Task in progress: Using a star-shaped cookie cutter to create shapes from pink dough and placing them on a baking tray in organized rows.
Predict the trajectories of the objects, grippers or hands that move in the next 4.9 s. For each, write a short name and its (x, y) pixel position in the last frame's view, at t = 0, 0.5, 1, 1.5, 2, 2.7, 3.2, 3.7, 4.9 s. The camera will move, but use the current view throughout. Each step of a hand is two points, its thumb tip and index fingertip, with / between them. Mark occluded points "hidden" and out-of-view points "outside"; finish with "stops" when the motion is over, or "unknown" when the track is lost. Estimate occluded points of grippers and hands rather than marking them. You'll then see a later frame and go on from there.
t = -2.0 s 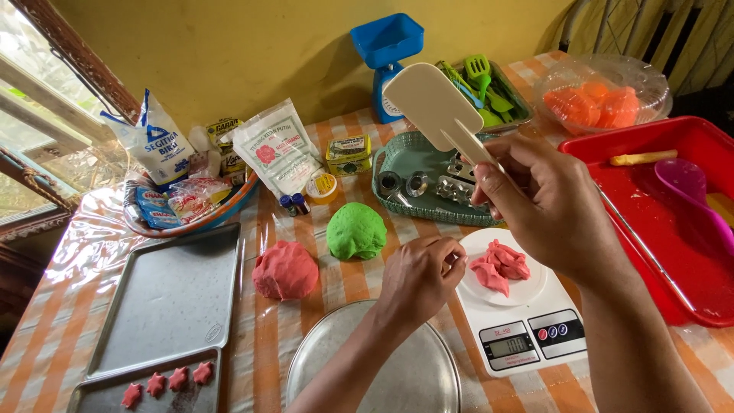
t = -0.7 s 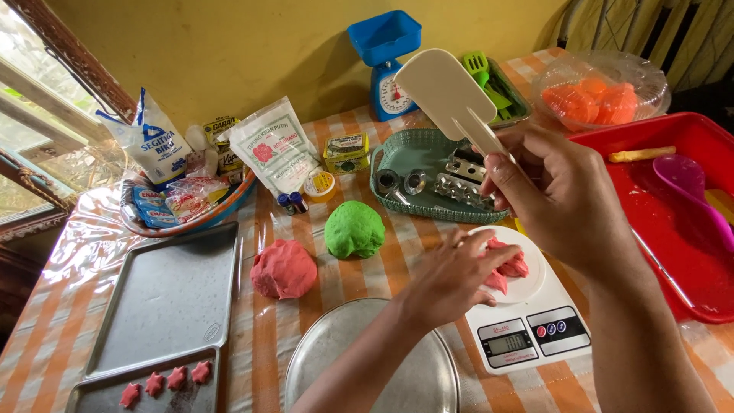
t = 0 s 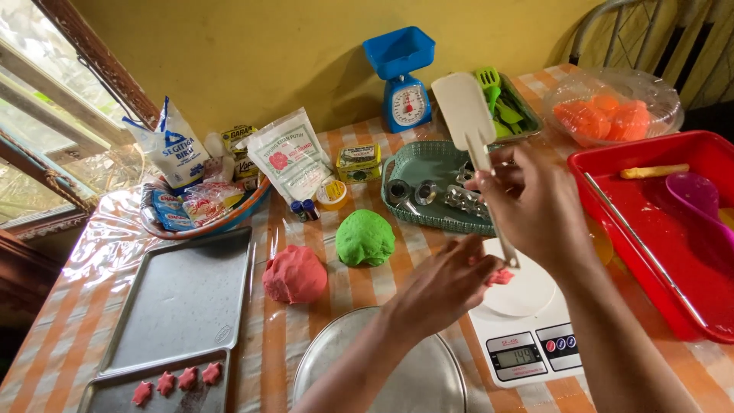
white spatula: (479, 158) (406, 233) (406, 254) (391, 265) stops
small piece of pink dough: (498, 276) (339, 272) (343, 248) (376, 259) (374, 280) (372, 315) (359, 289) (355, 296) hidden
left hand: (483, 279)/(497, 273) (349, 284)/(355, 263) (343, 245)/(339, 226) (387, 292)/(358, 237) (338, 264)/(369, 249) (367, 319)/(351, 258) (363, 282)/(348, 245) (366, 283)/(380, 256) (352, 293)/(356, 241)
right hand: (475, 182)/(482, 172) (419, 251)/(428, 256) (385, 236)/(379, 209) (375, 253)/(364, 232) (345, 323)/(332, 250) (390, 292)/(357, 250) (381, 279)/(356, 228) (368, 300)/(351, 235) (386, 314)/(378, 278)

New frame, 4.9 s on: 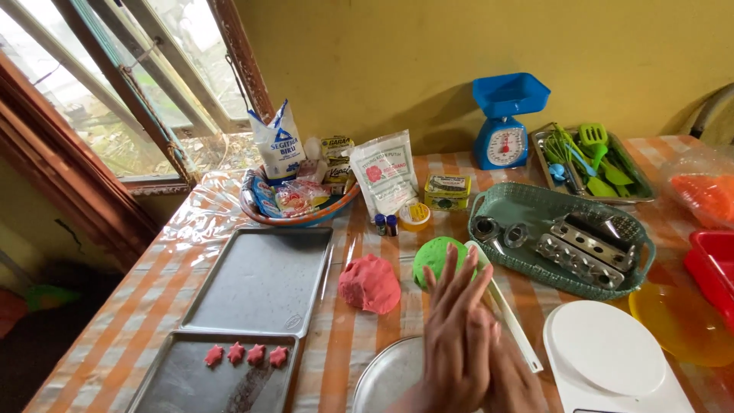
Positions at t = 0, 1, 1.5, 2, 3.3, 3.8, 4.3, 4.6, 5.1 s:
small piece of pink dough: hidden (495, 351) (488, 366) (488, 380) (483, 379) (455, 327) (438, 294) (440, 284) (443, 284)
left hand: (483, 316)/(488, 267) (479, 312)/(488, 278) (459, 344)/(455, 271) (486, 367)/(486, 297) (475, 362)/(445, 279) (533, 363)/(524, 345) (407, 260)/(434, 265) (395, 259)/(420, 252) (393, 263)/(426, 256)
right hand: (487, 349)/(480, 309) (542, 293)/(489, 260) (505, 362)/(468, 281) (488, 358)/(464, 309) (510, 396)/(459, 312) (582, 290)/(470, 290) (569, 288)/(554, 268) (616, 275)/(616, 266) (592, 297)/(573, 270)

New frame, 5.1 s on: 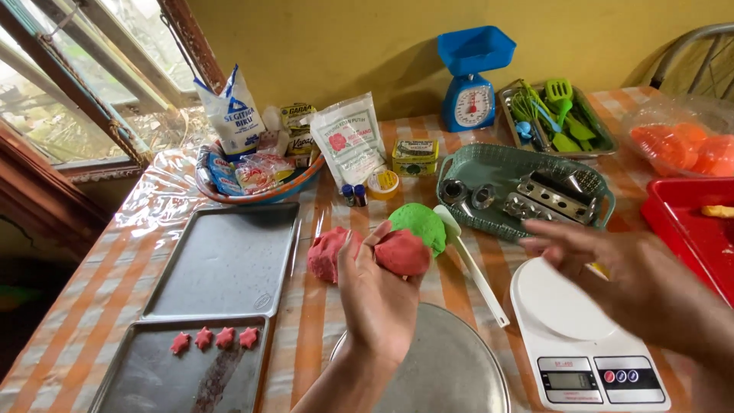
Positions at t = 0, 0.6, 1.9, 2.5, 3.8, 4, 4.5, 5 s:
small piece of pink dough: (403, 254) (393, 258) (345, 248) (358, 239) (360, 243) (359, 245) (385, 311) (401, 319)
round metal plate: (424, 373) (424, 373) (424, 373) (424, 373) (427, 348) (428, 363) stops
left hand: (349, 236)/(386, 226) (336, 247)/(382, 230) (293, 236)/(327, 226) (286, 232)/(335, 217) (304, 226)/(339, 220) (308, 228)/(342, 224) (373, 299)/(371, 236) (359, 272)/(366, 212)
right hand: (548, 256)/(532, 230) (404, 392)/(382, 316) unknown

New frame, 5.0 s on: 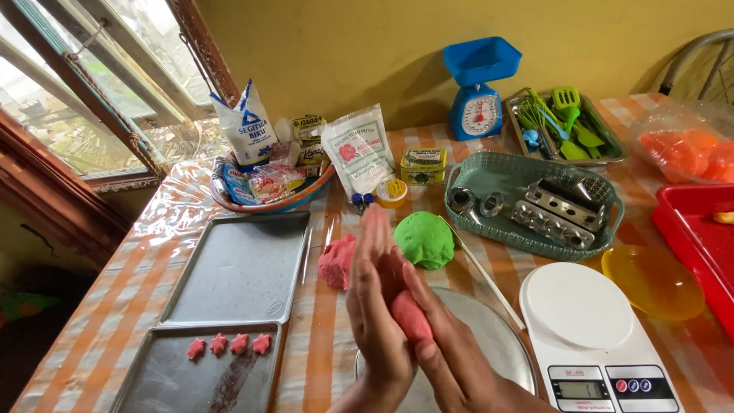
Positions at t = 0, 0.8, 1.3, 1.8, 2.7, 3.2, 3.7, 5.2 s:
small piece of pink dough: (411, 318) (438, 296) (452, 285) (459, 334) (456, 305) (454, 310) (466, 322) (467, 366)
left hand: (371, 272)/(376, 216) (410, 274)/(440, 252) (444, 285)/(454, 253) (403, 264)/(426, 235) (443, 320)/(432, 256) (402, 273)/(412, 231) (457, 315)/(468, 255) (441, 325)/(460, 282)
right hand: (423, 338)/(407, 262) (434, 301)/(416, 245) (445, 288)/(451, 281) (460, 333)/(426, 256) (478, 315)/(452, 231) (474, 342)/(451, 245) (484, 344)/(482, 282) (466, 372)/(449, 273)

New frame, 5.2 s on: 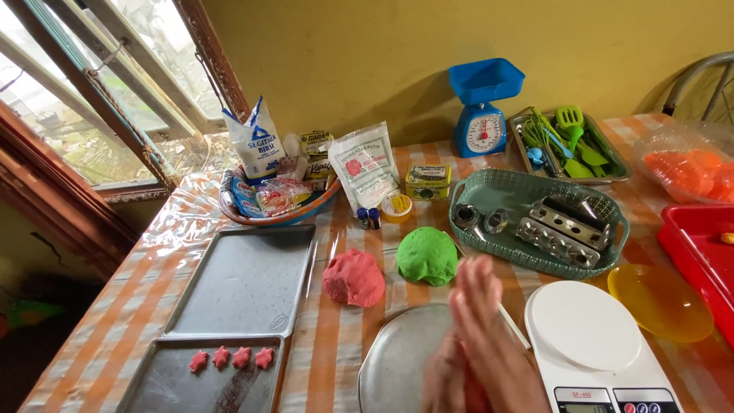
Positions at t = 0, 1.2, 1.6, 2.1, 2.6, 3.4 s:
small piece of pink dough: (474, 388) (427, 360) (425, 365) (424, 364) (437, 373) (442, 362)
left hand: (447, 346)/(466, 302) (390, 300)/(412, 259) (401, 310)/(412, 258) (407, 312)/(398, 258) (410, 325)/(419, 271) (425, 316)/(440, 280)
right hand: (473, 394)/(455, 293) (470, 403)/(435, 299) outside/(417, 323) outside/(424, 316) (439, 374)/(427, 310) (447, 391)/(425, 310)

